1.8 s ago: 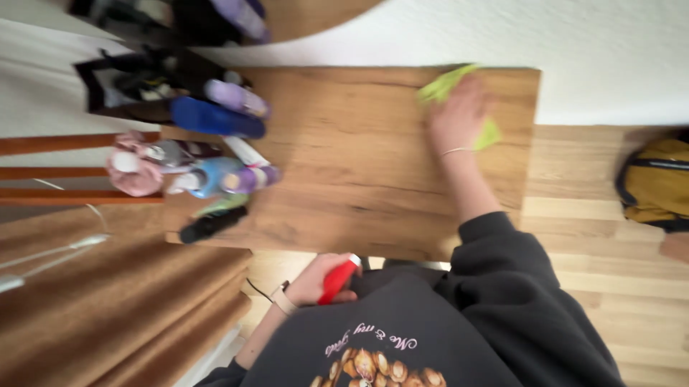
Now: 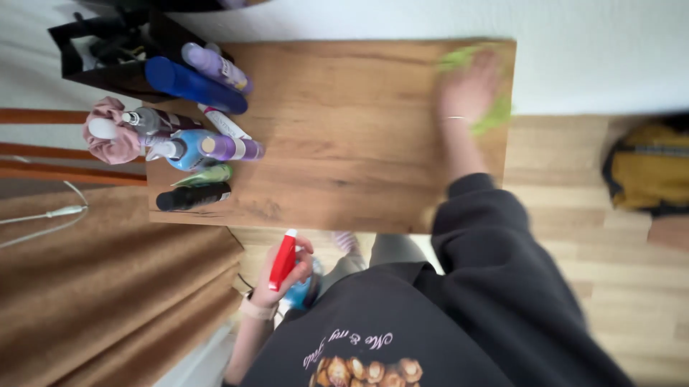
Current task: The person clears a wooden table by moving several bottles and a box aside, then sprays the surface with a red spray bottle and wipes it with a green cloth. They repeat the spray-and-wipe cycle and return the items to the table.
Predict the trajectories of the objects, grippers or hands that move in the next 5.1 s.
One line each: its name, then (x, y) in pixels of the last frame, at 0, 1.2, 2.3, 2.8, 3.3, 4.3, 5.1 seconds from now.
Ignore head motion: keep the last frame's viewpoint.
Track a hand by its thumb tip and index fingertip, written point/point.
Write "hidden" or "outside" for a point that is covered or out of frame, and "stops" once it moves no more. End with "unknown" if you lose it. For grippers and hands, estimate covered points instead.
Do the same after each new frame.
green cloth: (476, 88) (454, 129) (394, 142) (487, 77) (419, 84) (491, 81) (436, 67)
spray bottle with red trigger: (291, 271) (334, 260) (341, 262) (326, 269) (287, 281) (330, 263) (283, 262)
left hand: (310, 264)/(311, 251) (360, 256)/(355, 241) (366, 263)/(358, 251) (352, 270)/(344, 256) (314, 287)/(306, 271) (356, 270)/(349, 256) (308, 266)/(302, 250)
right hand: (453, 78)/(479, 54) (491, 109)/(488, 98) (372, 150)/(374, 117) (486, 59)/(518, 42) (390, 82)/(419, 58) (482, 66)/(513, 54) (405, 57)/(433, 42)

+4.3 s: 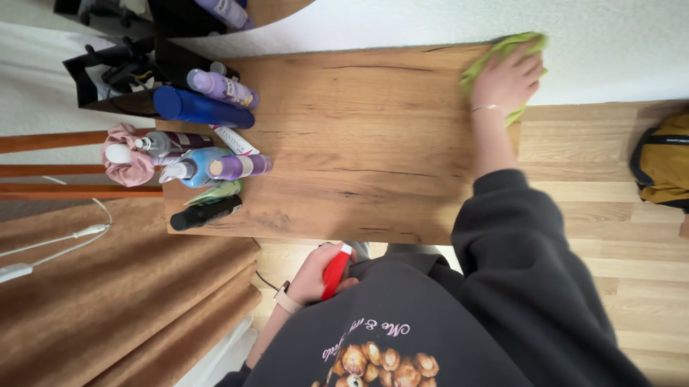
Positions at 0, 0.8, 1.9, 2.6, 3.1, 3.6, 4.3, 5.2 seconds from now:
green cloth: (504, 71) (443, 58) (299, 102) (472, 76) (472, 208) (348, 194) (343, 183) (391, 96)
spray bottle with red trigger: (335, 273) (288, 270) (312, 280) (348, 279) (311, 308) (266, 306) (262, 288) (272, 271)
left hand: (361, 281)/(354, 265) (313, 274)/(307, 257) (337, 275)/(329, 259) (373, 283)/(365, 267) (334, 317)/(328, 296) (288, 299)/(286, 282) (265, 280)/(271, 270) (277, 268)/(281, 258)
right hand: (495, 55)/(529, 40) (411, 48)/(440, 31) (279, 115)/(265, 91) (468, 77)/(487, 47) (465, 212)/(477, 193) (330, 205)/(318, 189) (336, 187)/(326, 173) (365, 108)/(377, 91)

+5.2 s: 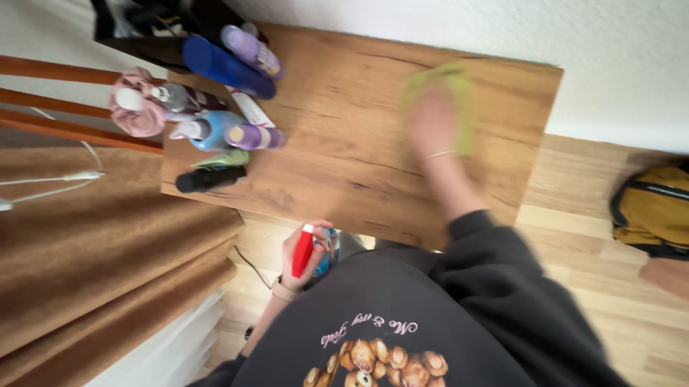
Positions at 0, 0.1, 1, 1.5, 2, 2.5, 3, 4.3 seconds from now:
green cloth: (444, 103) (377, 143) (324, 131) (512, 146) (342, 144) (490, 219) (371, 214) (404, 84)
spray bottle with red trigger: (312, 253) (313, 253) (296, 269) (287, 279) (242, 293) (259, 299) (284, 294) (288, 284)
left hand: (320, 250)/(322, 242) (324, 249)/(325, 242) (301, 263)/(305, 256) (299, 274)/(303, 270) (257, 293)/(262, 284) (273, 303)/(278, 292) (302, 296)/(302, 286) (301, 276)/(304, 255)
right hand: (415, 111)/(431, 96) (355, 154)/(363, 138) (307, 142)/(303, 125) (503, 136)/(531, 115) (330, 139)/(337, 123) (483, 202)/(501, 188) (362, 221)/(356, 199) (378, 89)/(381, 56)

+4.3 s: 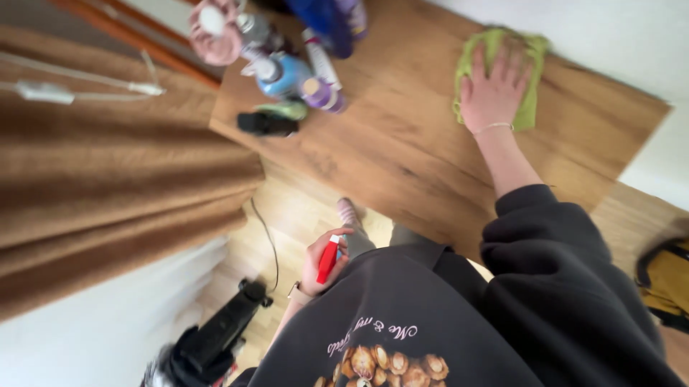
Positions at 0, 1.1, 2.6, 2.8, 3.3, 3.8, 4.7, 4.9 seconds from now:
green cloth: (500, 77) (563, 234) (448, 257) (370, 229) (221, 163) (218, 101) stops
spray bottle with red trigger: (329, 260) (254, 291) (272, 345) (235, 331) (56, 206) outside (153, 106) (161, 111)
tall dark blue bottle: (321, 24) (321, 24) (321, 24) (321, 24) (321, 24) (321, 24) outside outside
left hand: (346, 255)/(349, 234) (286, 283)/(289, 269) (316, 313)/(318, 299) (283, 291)/(284, 275) (134, 173)/(133, 175) (110, 89)/(115, 90) (204, 118)/(196, 113) (214, 129)/(194, 119)
right hand: (460, 79)/(472, 45) (543, 227)/(577, 230) (453, 255)/(457, 242) (379, 235)/(379, 207) (248, 178)/(222, 149) (217, 169)/(206, 138) outside outside

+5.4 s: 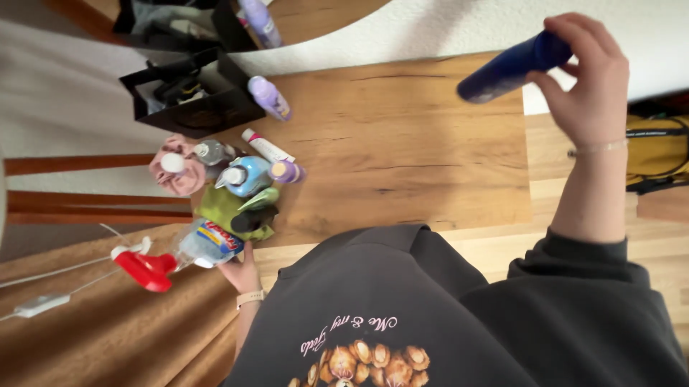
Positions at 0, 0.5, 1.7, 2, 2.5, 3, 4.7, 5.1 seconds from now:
spray bottle with red trigger: (198, 247) (183, 241) stops
tall dark blue bottle: (512, 68) (540, 49) (557, 50) (542, 48) stops
purple can with beige cap: (287, 171) (287, 171) (287, 171) (287, 171) (290, 166) (339, 168) (553, 73) (545, 78)
left hand: (247, 244)/(215, 244) (299, 248)/(309, 246) (338, 241)/(347, 240) (323, 243)/(333, 239) (299, 245)/(307, 241) (345, 206)/(332, 169) unknown
right hand: (532, 73)/(543, 22) (571, 48)/(582, 1) (586, 54)/(603, 4) (462, 110)/(457, 87) (295, 187)/(296, 150) (346, 174)/(343, 144) (530, 94)/(566, 64) (532, 108)/(575, 92)

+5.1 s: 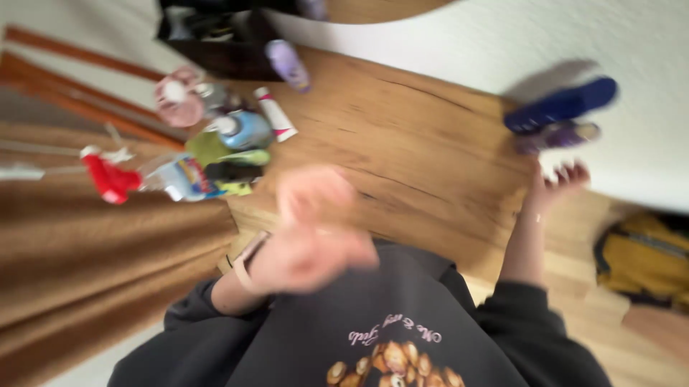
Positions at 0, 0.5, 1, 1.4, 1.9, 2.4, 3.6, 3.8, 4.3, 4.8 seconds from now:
black deodorant can: (233, 171) (221, 182) (232, 194) (317, 171) (440, 182) (494, 143) (513, 128) (517, 127) (527, 131) (527, 131)
lavender spray can: (287, 65) (287, 65) (287, 65) (287, 65) (289, 72) (474, 114) (494, 116) (496, 115) (507, 114) (507, 114)
left hand: (359, 251)/(351, 217) (196, 183)/(185, 165) (219, 201)/(202, 183) (267, 156)/(236, 100) (293, 80)/(286, 53) (476, 131)/(490, 96) (471, 136)/(485, 108) (470, 138)/(483, 109) (452, 140)/(459, 103) (236, 158)/(238, 139)
right hand: (528, 162)/(572, 159) (293, 166)/(286, 148) (259, 181)/(249, 158) (305, 197)/(308, 164) (418, 200)/(435, 177) (471, 143)/(510, 142) (489, 144)/(508, 146) (490, 145)/(509, 146) (488, 160)/(507, 160) (407, 155)/(410, 150)

